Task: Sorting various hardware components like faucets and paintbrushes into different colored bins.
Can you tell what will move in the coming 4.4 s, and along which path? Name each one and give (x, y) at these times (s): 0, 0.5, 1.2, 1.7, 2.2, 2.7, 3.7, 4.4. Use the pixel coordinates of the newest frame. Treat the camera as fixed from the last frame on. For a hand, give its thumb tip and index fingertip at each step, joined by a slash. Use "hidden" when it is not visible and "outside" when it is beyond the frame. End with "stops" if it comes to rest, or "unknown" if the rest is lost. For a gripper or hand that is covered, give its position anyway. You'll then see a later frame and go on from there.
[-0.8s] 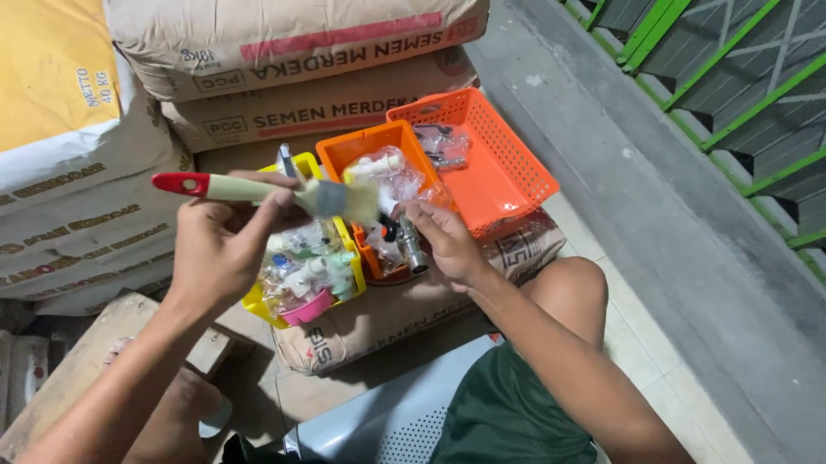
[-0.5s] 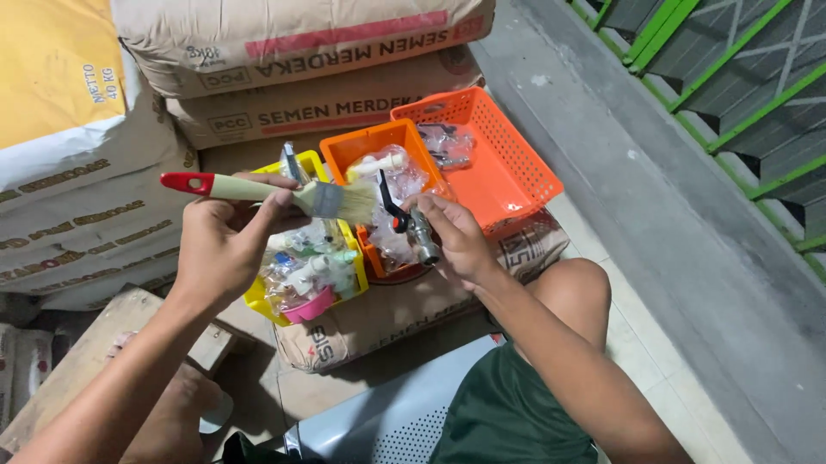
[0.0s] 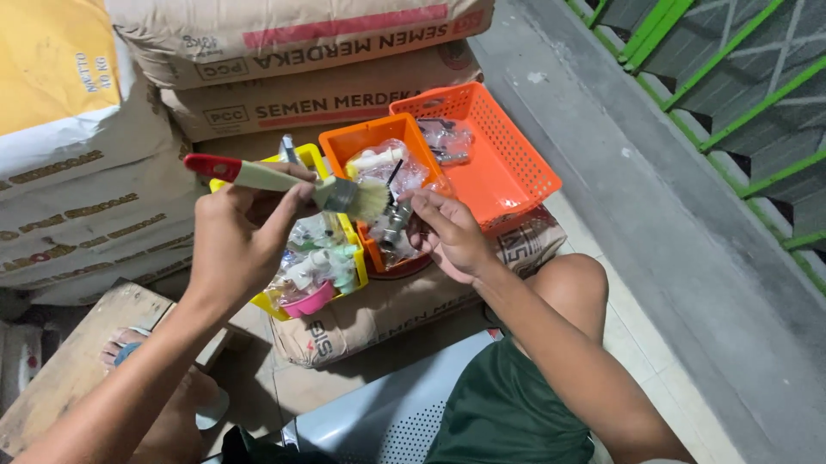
paintbrush with red-tipped cream handle: (289, 184) (285, 191) (295, 188) (287, 183) (291, 186) (297, 196) (313, 215) (304, 206)
metal faucet with black lever: (396, 222) (407, 203) (407, 236) (411, 231) (399, 233) (387, 245) (384, 228) (388, 223)
left hand: (312, 190)/(315, 176) (302, 193)/(313, 182) (311, 189)/(319, 176) (304, 187)/(310, 174) (309, 194)/(319, 182) (315, 205)/(322, 186) (322, 218)/(334, 201) (308, 215)/(317, 196)
right hand: (413, 200)/(399, 197) (430, 191)/(417, 193) (421, 203)/(406, 208) (421, 195)/(404, 204) (418, 204)/(403, 203) (405, 218)/(391, 216) (400, 219)/(389, 206) (397, 225)/(386, 209)

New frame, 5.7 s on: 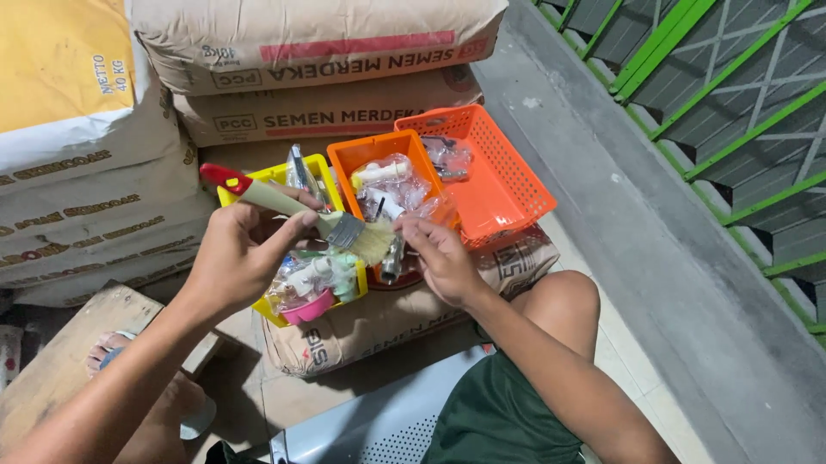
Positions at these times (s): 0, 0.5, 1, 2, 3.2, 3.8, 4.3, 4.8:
paintbrush with red-tipped cream handle: (299, 211) (303, 203) (378, 249) (431, 215) (423, 245) (441, 201) (440, 210) (428, 210)
metal faucet with black lever: (392, 251) (399, 233) (397, 231) (377, 209) (382, 254) (361, 230) (361, 220) (355, 234)
left hand: (311, 217)/(321, 202) (304, 191)/(315, 200) (388, 235)/(397, 246) (357, 207)/(383, 226) (372, 237)/(378, 230) (354, 222)/(351, 225) (341, 207)/(342, 203) (342, 210)/(349, 200)
right hand: (410, 225)/(392, 222) (405, 224)/(393, 212) (401, 235)/(394, 219) (422, 226)/(417, 206) (407, 223)/(401, 235) (442, 198)/(441, 194) (433, 211)/(426, 204) (444, 202)/(425, 201)

